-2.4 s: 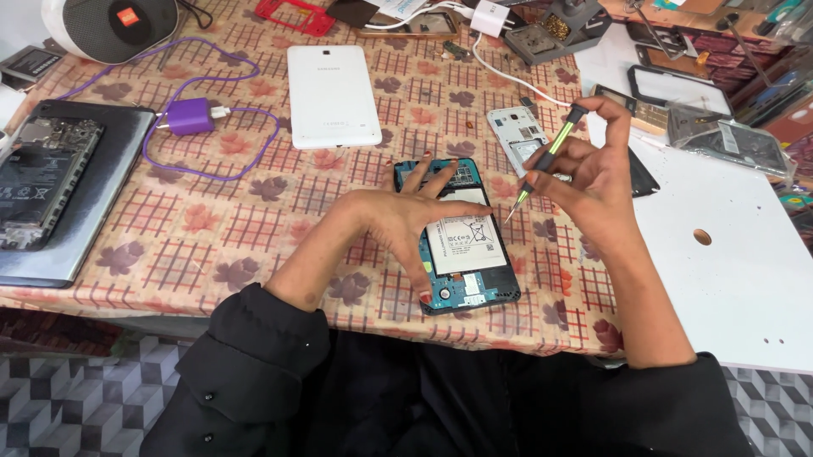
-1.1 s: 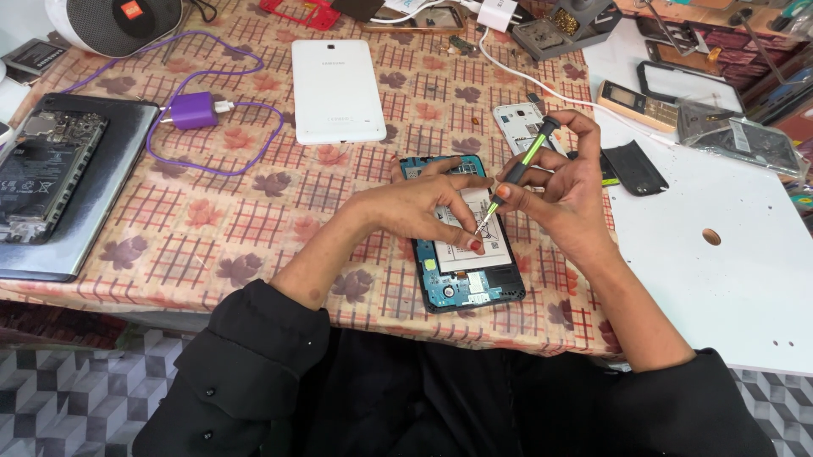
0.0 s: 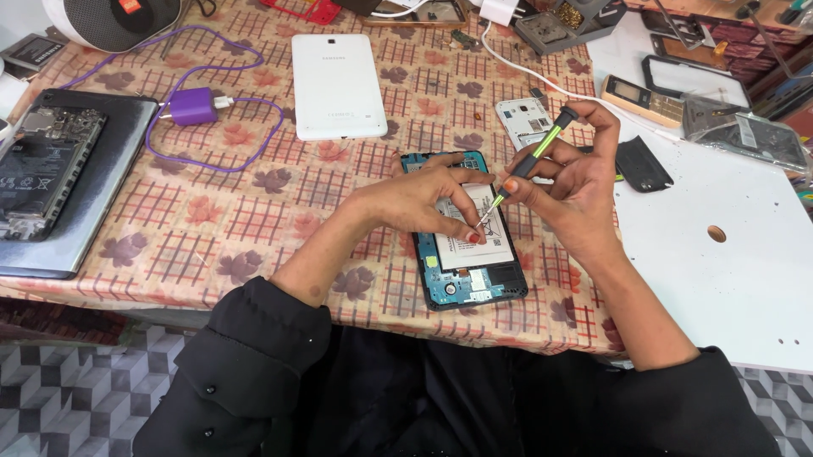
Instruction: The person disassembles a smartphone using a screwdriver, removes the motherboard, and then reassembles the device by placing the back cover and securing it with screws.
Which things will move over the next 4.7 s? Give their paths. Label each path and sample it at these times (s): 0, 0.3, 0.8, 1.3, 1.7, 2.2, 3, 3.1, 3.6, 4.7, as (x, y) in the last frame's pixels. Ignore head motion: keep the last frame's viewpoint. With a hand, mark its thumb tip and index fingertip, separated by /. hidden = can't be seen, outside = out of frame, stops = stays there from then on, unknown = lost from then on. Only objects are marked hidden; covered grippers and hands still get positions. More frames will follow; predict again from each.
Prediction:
green and black precision screwdriver: (527, 164) (526, 165) (548, 222) (539, 249) (539, 252) (532, 255) (535, 244) (530, 240) (544, 248) (552, 255)
left hand: (469, 249)/(478, 237) (469, 251)/(479, 238) (435, 296)/(499, 245) (444, 315)/(494, 280) (444, 316)/(494, 280) (443, 316)/(493, 279) (462, 303)/(489, 278) (464, 299)/(484, 277) (467, 297)/(483, 276) (454, 306)/(481, 280)
right hand: (506, 181)/(565, 113) (504, 182)/(564, 112) (530, 241)/(595, 164) (521, 272)/(582, 203) (522, 275)/(581, 208) (515, 277)/(571, 210) (518, 264)/(582, 197) (514, 261)/(576, 193) (526, 266)/(598, 205) (534, 272)/(605, 206)

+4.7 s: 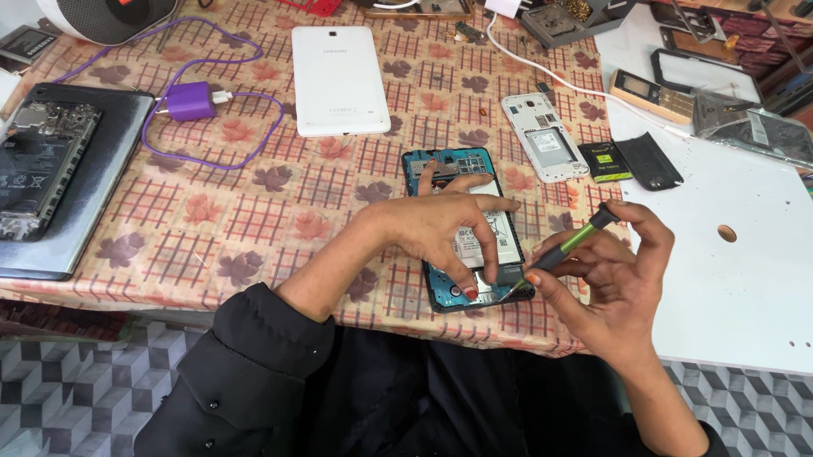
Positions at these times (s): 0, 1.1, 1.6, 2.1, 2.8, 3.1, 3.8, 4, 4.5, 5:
green and black precision screwdriver: (558, 254) (550, 252) (533, 257) (516, 270) (536, 270) (541, 266) (529, 262) (543, 257) (499, 283) (617, 85)
left hand: (457, 305)/(484, 278) (456, 305)/(484, 278) (457, 303)/(481, 272) (455, 301)/(481, 272) (488, 205)/(491, 197) (461, 133)/(467, 129) (430, 146)/(429, 144) (431, 159)/(427, 157) (433, 165)/(426, 158) (418, 163)/(430, 152)
right hand: (539, 271)/(613, 204) (532, 267)/(604, 199) (515, 285)/(584, 240) (510, 295)/(533, 255) (527, 290)/(580, 257) (524, 286)/(576, 250) (530, 289)/(563, 244) (510, 277)/(572, 234) (477, 300)/(513, 298) (594, 93)/(686, 24)

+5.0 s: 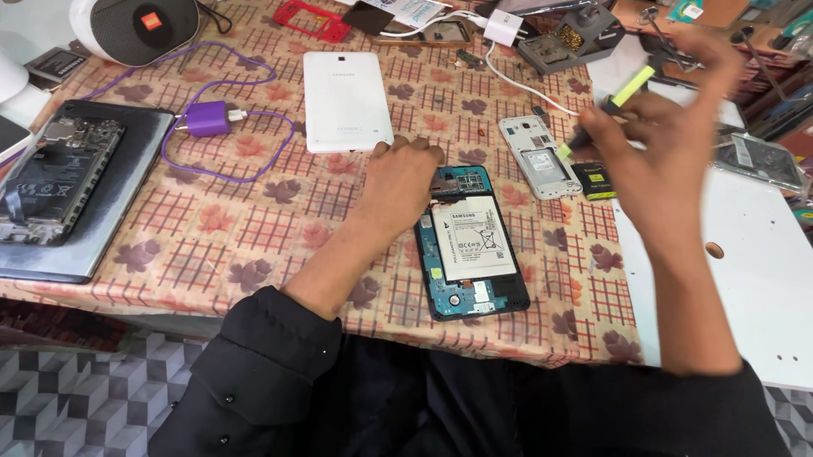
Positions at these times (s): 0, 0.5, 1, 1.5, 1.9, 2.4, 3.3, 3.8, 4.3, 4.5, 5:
green and black precision screwdriver: (607, 109) (501, 107) (496, 116) (495, 116) (495, 117) (501, 118) (492, 116) (509, 108) (534, 103) (516, 115) (500, 118)
left hand: (419, 179)/(431, 169) (437, 180)/(452, 170) (442, 178)/(453, 170) (443, 177)/(453, 170) (442, 176)/(452, 170) (455, 160)/(458, 158) (460, 168)/(462, 163) (463, 166)/(460, 159) (467, 161)/(467, 143) (460, 144)/(454, 136) (455, 163)/(457, 160)
right hand: (586, 116)/(668, 55) (486, 108)/(528, 51) (481, 118)/(523, 60) (478, 118)/(520, 62) (476, 120)/(518, 62) (485, 120)/(521, 70) (483, 123)/(517, 67) (517, 107)/(555, 54) (540, 94)/(591, 53) (506, 106)/(554, 63) (484, 111)/(530, 69)

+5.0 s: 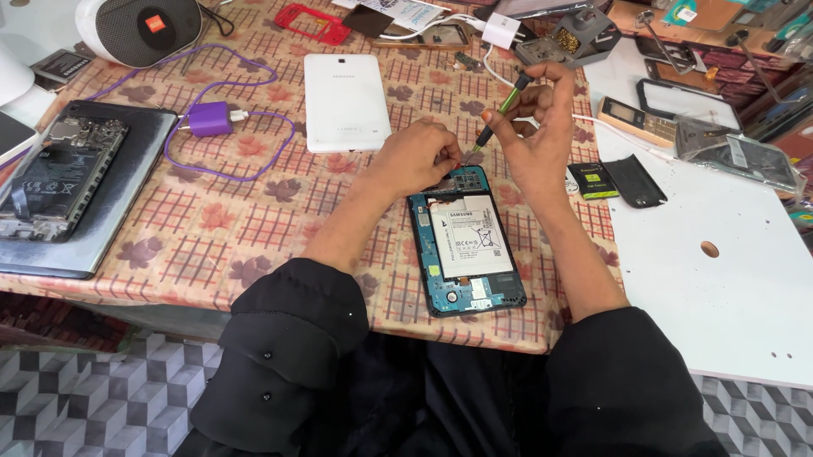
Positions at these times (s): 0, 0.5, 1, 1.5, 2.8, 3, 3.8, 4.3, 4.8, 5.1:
green and black precision screwdriver: (498, 119) (497, 119) (499, 118) (490, 121) (529, 91) (511, 109) (524, 171) (533, 154) (482, 193) (485, 212)
opened device with blue circuit board and white battery: (465, 239) (465, 239) (465, 239) (465, 239) (465, 239) (465, 239) (463, 239) (453, 226) (443, 205) (444, 211)
left hand: (454, 164)/(455, 161) (452, 165)/(458, 161) (454, 165)/(462, 161) (455, 167)/(461, 164) (431, 143)/(448, 133) (420, 142)/(430, 139) (493, 256)/(511, 205) (469, 236)/(489, 202) (438, 258)/(466, 169) (428, 268)/(480, 181)
right hand: (483, 113)/(528, 72) (482, 114)/(527, 72) (485, 113)/(531, 70) (484, 123)/(518, 72) (527, 111)/(526, 66) (491, 131)/(484, 120) (521, 185)/(515, 179) (528, 166)/(518, 105) (472, 211)/(488, 133) (473, 229)/(498, 160)

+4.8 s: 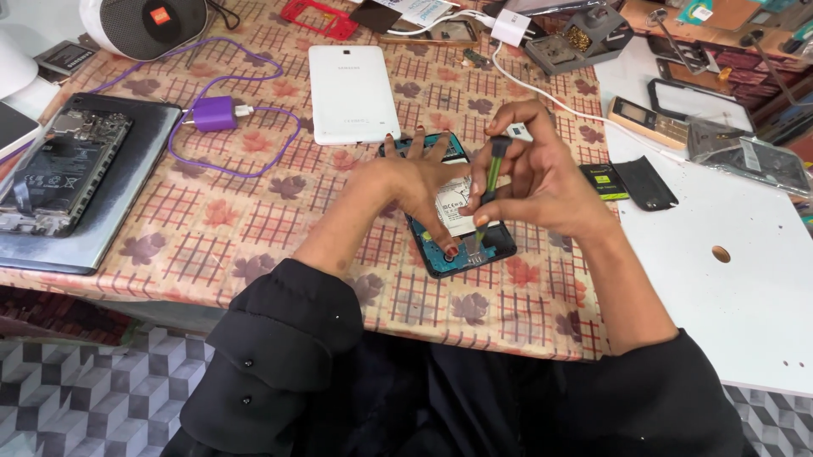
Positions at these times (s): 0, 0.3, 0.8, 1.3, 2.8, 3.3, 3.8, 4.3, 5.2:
green and black precision screwdriver: (489, 193) (491, 212) (488, 219) (486, 221) (510, 203) (528, 175) (541, 160) (536, 157) (569, 133)
left hand: (442, 257)/(472, 168) (432, 267)/(485, 181) (439, 273)/(491, 192) (440, 272)/(479, 210) (452, 284)/(466, 265) (462, 266)/(468, 259) (462, 273)/(470, 257) (447, 266)/(462, 254) (507, 222)/(506, 201)
right hand: (478, 210)/(496, 132) (479, 229)/(505, 160) (478, 240)/(512, 174) (478, 241)/(510, 176) (517, 203)/(552, 144) (532, 169)/(577, 105) (546, 157)/(588, 98) (542, 151)/(587, 89) (584, 112)/(627, 65)

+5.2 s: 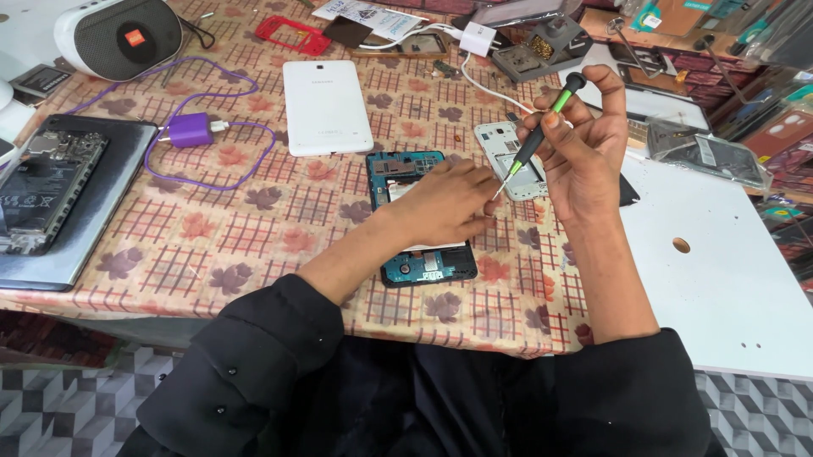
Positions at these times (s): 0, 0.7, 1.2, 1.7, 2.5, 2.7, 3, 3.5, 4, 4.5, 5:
green and black precision screwdriver: (536, 137) (539, 141) (490, 200) (633, 122) (451, 228) (479, 186) (511, 139) (529, 159) (530, 163) (531, 156) (489, 116)
opened device with blue circuit board and white battery: (419, 217) (419, 217) (419, 217) (425, 217) (430, 225) (437, 235) (442, 240) stops
left hand: (485, 224)/(484, 204) (499, 192)/(502, 188) (487, 151)/(496, 141) (403, 180)/(378, 162) (410, 190)/(401, 161) (411, 189)/(407, 167) (403, 188)/(410, 168) (425, 191)/(435, 184) (420, 185)/(435, 182) (422, 184)/(435, 181) (412, 171)/(424, 152)
right hand: (548, 117)/(586, 71) (529, 126)/(565, 75) (474, 185)/(468, 173) (613, 121)/(627, 130) (449, 259)/(429, 222) (467, 196)/(453, 175) (512, 147)/(509, 138) (530, 144)/(555, 107) (529, 147)/(554, 111) (532, 137)/(562, 102) (484, 92)/(518, 65)

